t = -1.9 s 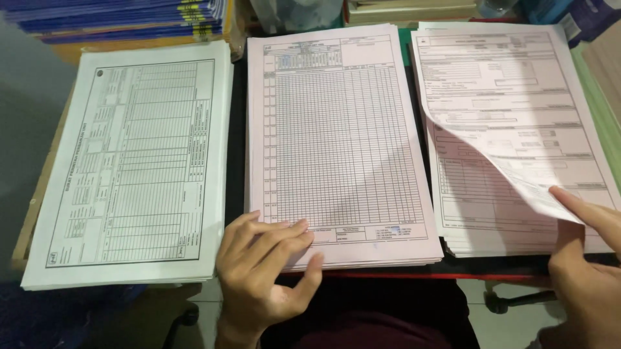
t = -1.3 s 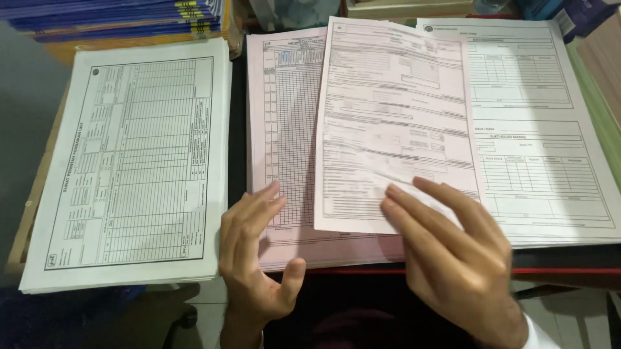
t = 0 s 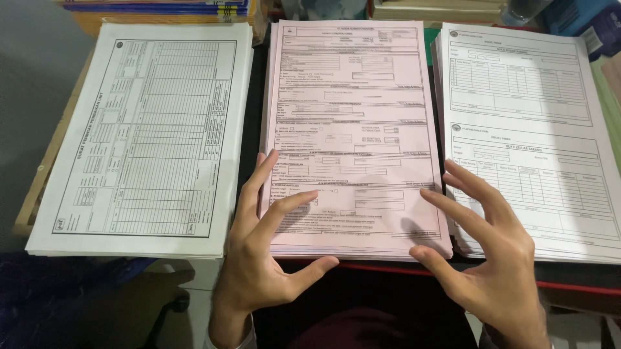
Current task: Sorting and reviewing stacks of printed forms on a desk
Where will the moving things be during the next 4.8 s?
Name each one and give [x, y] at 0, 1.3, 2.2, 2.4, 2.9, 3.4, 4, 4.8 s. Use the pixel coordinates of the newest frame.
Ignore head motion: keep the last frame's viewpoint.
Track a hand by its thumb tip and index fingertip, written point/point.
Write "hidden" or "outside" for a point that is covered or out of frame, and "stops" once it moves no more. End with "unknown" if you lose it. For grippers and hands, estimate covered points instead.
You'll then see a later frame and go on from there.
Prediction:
pink form with boxed sections: [353, 134] [351, 111] [340, 99] stops
left hand: [336, 259]/[314, 197] [336, 224]/[313, 167] [321, 205]/[304, 161] [317, 203]/[300, 160] [313, 205]/[300, 165] [310, 204]/[292, 166] [309, 207]/[297, 166] [361, 239]/[355, 195]
right hand: [412, 245]/[427, 193] [453, 50]/[421, 4] [366, 26]/outside [330, 34]/[263, 17] [307, 30]/[254, 19] [334, 55]/[301, 8] [376, 169]/[309, 77] [364, 149]/[326, 34]

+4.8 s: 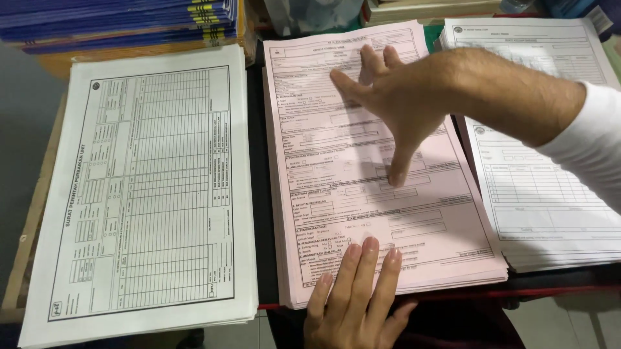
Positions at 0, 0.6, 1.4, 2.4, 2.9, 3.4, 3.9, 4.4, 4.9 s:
white form with two tables and round logos: [539, 160] [539, 160] [539, 160] [543, 136] [535, 141] [480, 126] [409, 152] [279, 194] [104, 233]
left hand: [416, 307]/[396, 252] [394, 309]/[390, 266] [408, 298]/[385, 265] [414, 304]/[372, 261] [413, 303]/[370, 260] [458, 306]/[432, 264] [353, 250]/[376, 249] [205, 339]/[257, 282] outside/[81, 347]
right hand: [392, 192]/[330, 69] [392, 174]/[324, 75] [446, 266]/[392, 150] [620, 244]/[568, 217] [592, 239]/[559, 216] [539, 223]/[548, 204] [506, 240]/[467, 242] [480, 262]/[491, 242] [462, 251]/[460, 229]

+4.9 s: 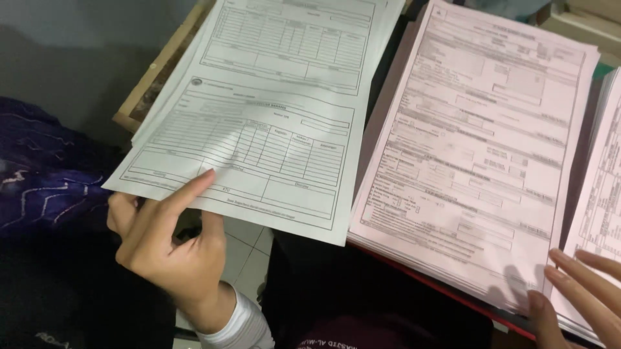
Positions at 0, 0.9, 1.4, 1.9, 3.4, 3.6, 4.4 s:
white form with two tables and round logos: [272, 97] [276, 69] [285, 65] [334, 66] stops
pink landscape form with lines and grids: [604, 194] [604, 194] [604, 194] [604, 194] outside outside [525, 170]
left hand: [187, 185]/[207, 178] [175, 149]/[139, 105] [203, 143]/[164, 110] [382, 287]/[375, 303] [592, 346]/[591, 284] [534, 294]/[520, 274] [423, 253]/[432, 155]
right hand: [537, 291]/[553, 270] [501, 264]/[511, 260] [505, 270]/[515, 265] [598, 305]/[620, 283] [564, 314]/[562, 302] [548, 304]/[539, 295] [583, 315]/[540, 278]

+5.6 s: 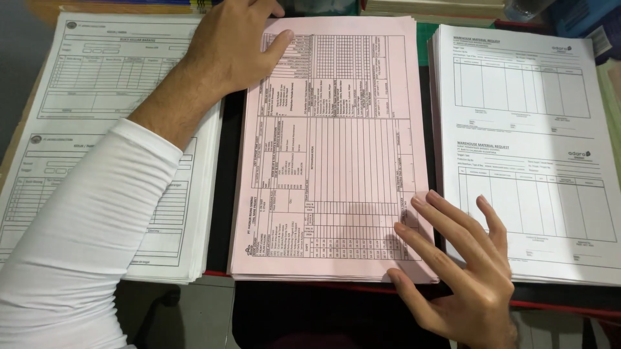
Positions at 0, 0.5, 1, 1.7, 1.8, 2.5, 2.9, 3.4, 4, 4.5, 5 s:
pink landscape form with lines and grids: [333, 141] [341, 137] [346, 131] stops
white Adaro warehouse request form: [526, 143] [526, 143] [526, 143] [526, 143] [526, 143] [526, 143] [535, 134] [540, 136] [533, 139] [540, 138] [561, 143]
left hand: [289, 35]/[280, 15] [290, 33]/[279, 22] [301, 52]/[289, 18] [307, 45]/[300, 2] unknown
right hand: [391, 262]/[397, 232] [451, 257]/[456, 243] [476, 240]/[498, 197] [466, 238]/[490, 193] [462, 240]/[488, 190] [488, 229]/[512, 191] [457, 241]/[486, 206] [467, 233]/[488, 204] [525, 218]/[543, 189] [581, 256]/[582, 191] [596, 209]/[586, 226]

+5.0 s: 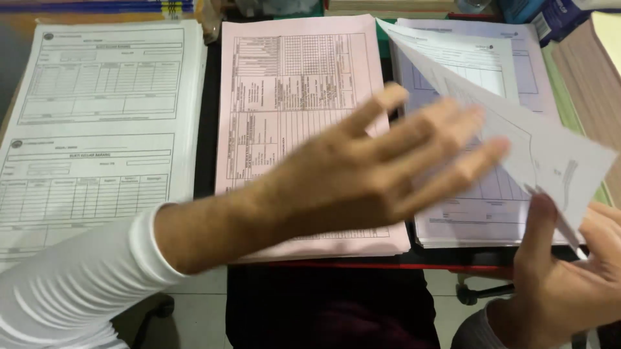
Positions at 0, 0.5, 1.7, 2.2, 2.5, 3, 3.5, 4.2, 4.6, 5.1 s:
white Adaro warehouse request form: [505, 126] [351, 142] [71, 152] [97, 143] [104, 142] [119, 141] stops
lavender-pink Adaro warehouse request form: [475, 199] [475, 199] [475, 199] [475, 199] [475, 199] [496, 130] [477, 129] [315, 140] [305, 142] [311, 139]
left hand: [455, 148]/[491, 131] [357, 239]/[363, 222] outside/[8, 221] [41, 228]/outside unknown
right hand: [550, 185]/[543, 201] [437, 228]/[427, 211] [469, 196]/[471, 180] [462, 198]/[466, 180] [441, 216]/[459, 189] [464, 221]/[465, 184] [530, 216]/[504, 188] [327, 272]/[309, 240] [392, 257]/[408, 192] [375, 276]/[389, 214]

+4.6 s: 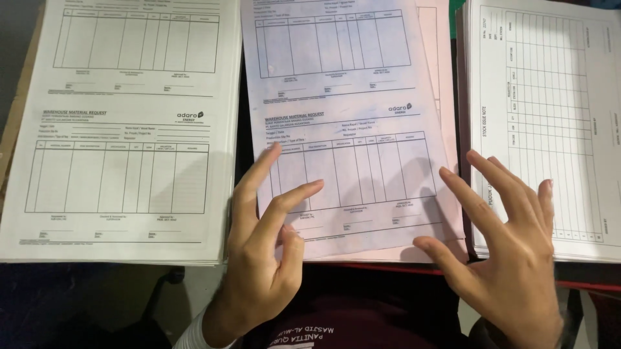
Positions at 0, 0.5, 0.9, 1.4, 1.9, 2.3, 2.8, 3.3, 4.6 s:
lavender-pink Adaro warehouse request form: [340, 113] [346, 111] [346, 113] [349, 112] [351, 107] stops
left hand: [280, 232]/[316, 188] [277, 225]/[301, 172] [279, 213]/[301, 162] [347, 263]/[314, 174] [373, 264]/[365, 239] [388, 246]/[390, 237] [388, 245]/[390, 236] [416, 275]/[409, 246] [410, 244]/[408, 229]
right hand: [416, 243]/[442, 176] [396, 262]/[419, 199] [394, 255]/[410, 195] [395, 255]/[412, 207] [390, 249]/[403, 202] [398, 269]/[401, 202] [389, 250]/[372, 179] [391, 269]/[373, 181] [349, 112]/[343, 89]

